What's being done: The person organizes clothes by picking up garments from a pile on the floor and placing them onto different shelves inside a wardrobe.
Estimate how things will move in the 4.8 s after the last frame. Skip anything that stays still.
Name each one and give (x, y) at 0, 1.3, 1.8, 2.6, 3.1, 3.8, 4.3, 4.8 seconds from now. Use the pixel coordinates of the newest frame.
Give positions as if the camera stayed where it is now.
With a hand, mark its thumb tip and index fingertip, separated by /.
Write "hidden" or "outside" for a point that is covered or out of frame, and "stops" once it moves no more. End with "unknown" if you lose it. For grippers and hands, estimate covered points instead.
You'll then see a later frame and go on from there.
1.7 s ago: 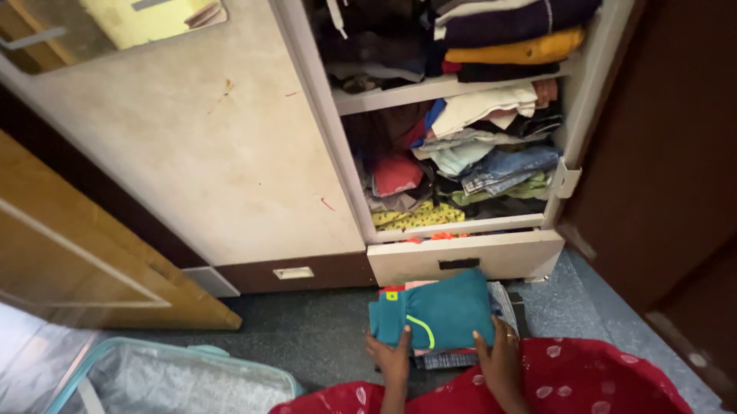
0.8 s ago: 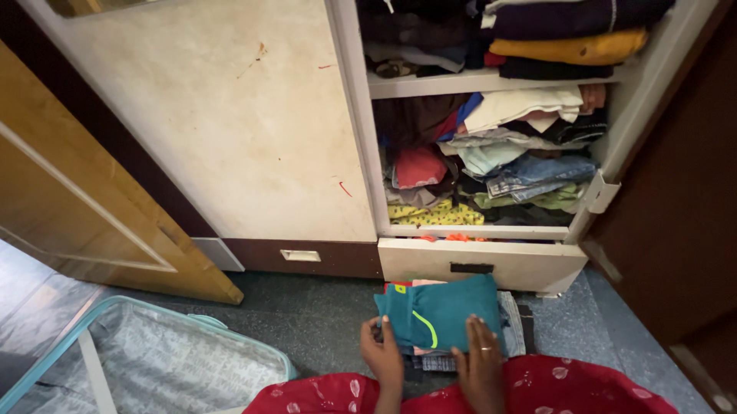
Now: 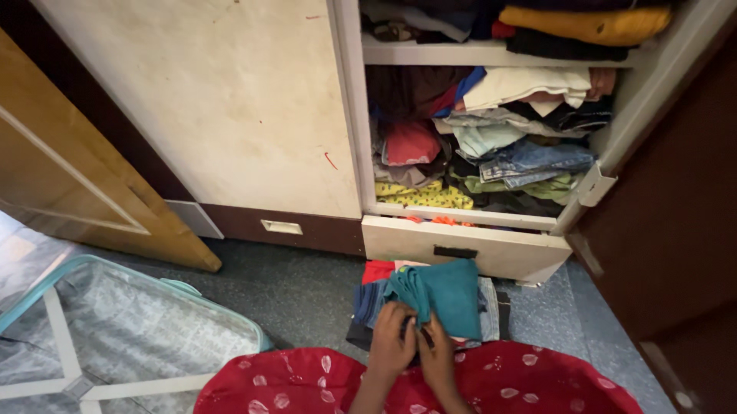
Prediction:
folded teal and pink garments: (438, 298) (433, 297) (423, 296) (423, 294) (421, 295) (414, 291) (410, 296) (417, 308)
left hand: (412, 320)/(412, 313) (397, 309)/(390, 305) (368, 298)/(369, 290) (347, 301)/(371, 285) (385, 298)/(371, 287) (372, 296)/(365, 286) (362, 299)/(362, 291) (358, 300)/(364, 296)
right hand: (418, 330)/(426, 307) (408, 332)/(429, 307) (466, 312)/(463, 310) (382, 359)/(395, 309) (399, 349)/(394, 340) (496, 319)/(477, 304) (460, 319)/(464, 306) (466, 326)/(471, 315)

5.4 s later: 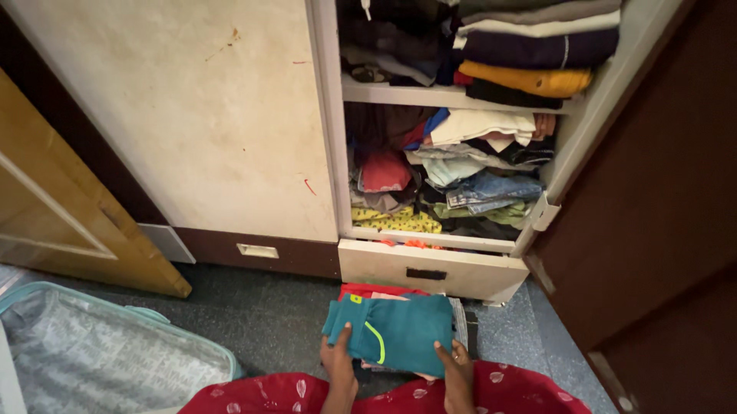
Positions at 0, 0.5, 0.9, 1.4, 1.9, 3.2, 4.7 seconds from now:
left hand: (348, 325)/(342, 318) (346, 327)/(337, 322) (344, 328)/(338, 324) (342, 326)/(340, 320) (314, 335)/(334, 324) (346, 325)/(342, 320) (342, 316)/(345, 322)
right hand: (437, 343)/(440, 338) (432, 340)/(436, 333) (429, 338)/(433, 334) (430, 336)/(436, 332) (434, 337)/(433, 333) (434, 338)/(435, 334) (427, 337)/(429, 321)

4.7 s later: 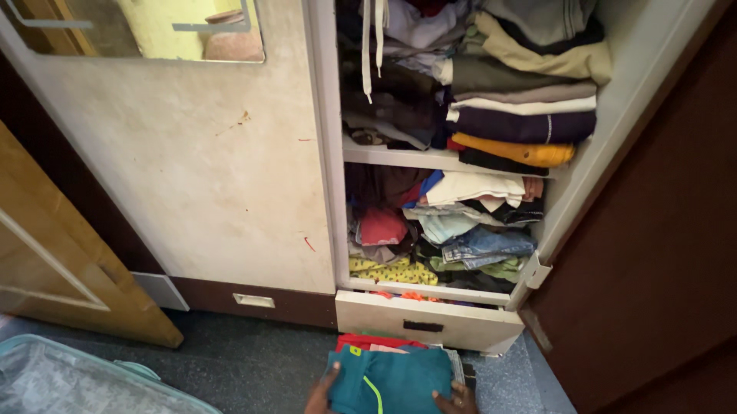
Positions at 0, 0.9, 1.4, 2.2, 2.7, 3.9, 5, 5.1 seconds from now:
folded teal and pink garments: (391, 378) (412, 233) (393, 167) (394, 187) (390, 188) (382, 189) (393, 190) (392, 190)
left hand: (342, 365)/(345, 371) (362, 248)/(355, 228) (373, 180)/(372, 162) (366, 191)/(363, 174) (370, 200)/(367, 176) (365, 175)/(361, 160) stops
right hand: (428, 388)/(430, 371) (460, 247)/(470, 231) (409, 186)/(396, 169) (407, 207)/(391, 186) (402, 209)/(389, 188) (390, 188)/(390, 172) (396, 212)/(395, 187) (402, 212)/(403, 185)

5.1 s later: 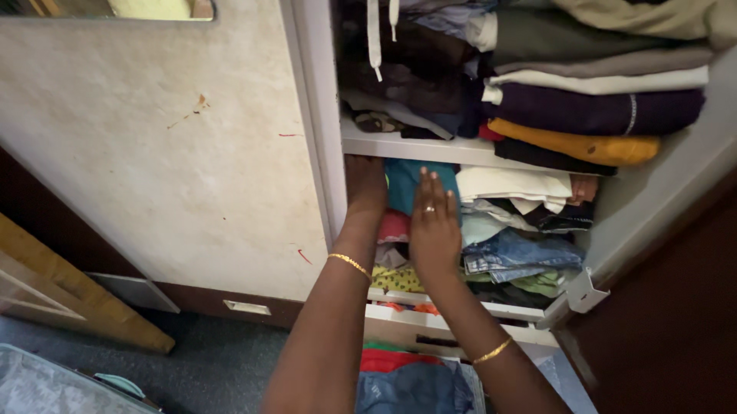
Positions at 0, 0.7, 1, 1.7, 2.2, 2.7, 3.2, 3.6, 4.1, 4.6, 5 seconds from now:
folded teal and pink garments: (409, 184) (414, 179) (409, 179) (406, 172) (365, 169) (407, 167) (411, 170) (408, 172) (407, 169) (400, 162) (400, 162)
left hand: (375, 164)/(372, 144) (371, 161)/(364, 147) (370, 158)/(362, 144) (382, 176)/(376, 152) (408, 198)/(405, 157) (397, 170)/(397, 158) (395, 167)/(396, 161) (395, 170)/(396, 166) (392, 191)/(382, 157) (379, 175)/(376, 155) (372, 159)/(367, 148)
right hand: (420, 214)/(422, 180) (424, 194)/(437, 167) (416, 181)/(431, 153) (412, 174)/(423, 160) (411, 155)/(422, 148) (415, 163)/(418, 151) (418, 179)/(424, 156) (408, 203)/(419, 163) (421, 183)/(428, 164) (417, 181)/(421, 168) (414, 179)/(418, 156)

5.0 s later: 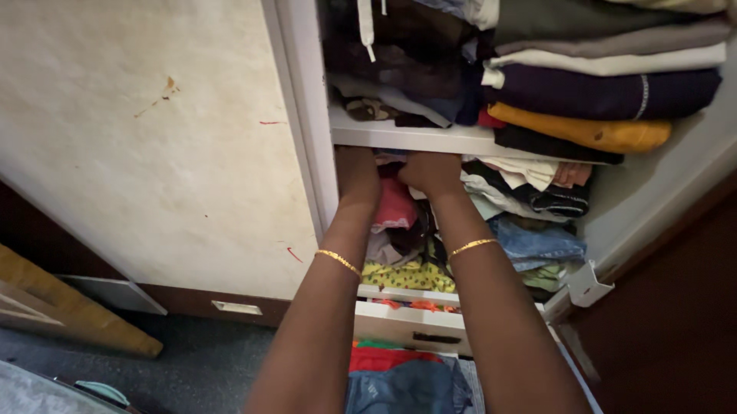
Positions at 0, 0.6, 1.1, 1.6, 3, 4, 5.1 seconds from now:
folded teal and pink garments: (390, 153) (391, 154) (405, 157) stops
left hand: (361, 149)/(356, 138) (368, 177)/(367, 153) (371, 320)/(367, 294) outside/(362, 382) (352, 405)/(341, 399) outside (367, 405)/(327, 357)
right hand: (405, 171)/(409, 146) (402, 177)/(416, 147) (413, 290)/(407, 278) outside/(378, 386) outside outside/(386, 411) (450, 382)/(450, 367)

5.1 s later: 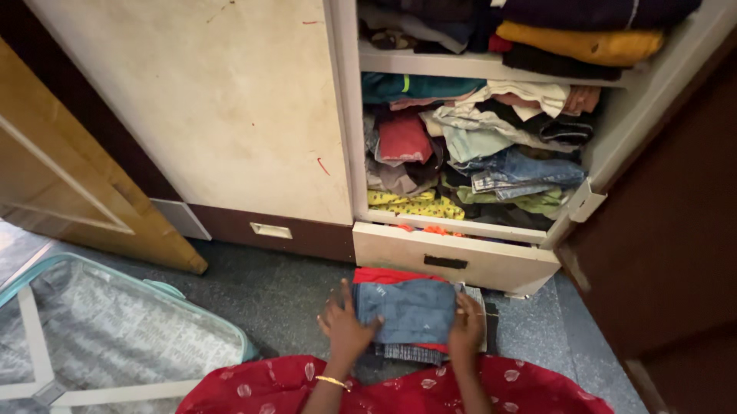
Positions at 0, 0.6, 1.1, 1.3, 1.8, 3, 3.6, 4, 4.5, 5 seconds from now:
left hand: (383, 324)/(347, 283) (355, 311)/(342, 303) (360, 314)/(348, 314) (349, 307)/(339, 306) (348, 324)/(352, 298) (353, 301)/(354, 301) (358, 310)/(354, 285) (347, 310)/(353, 293) (371, 319)/(369, 302) (378, 317)/(380, 299)
right hand: (458, 307)/(458, 296) (425, 306)/(432, 279) (427, 297)/(430, 294) (433, 294)/(434, 292) (434, 293)/(434, 289) (448, 296)/(439, 285) (391, 312)/(393, 292) (405, 308)/(406, 288) (386, 319)/(384, 299) (391, 316)/(390, 296)

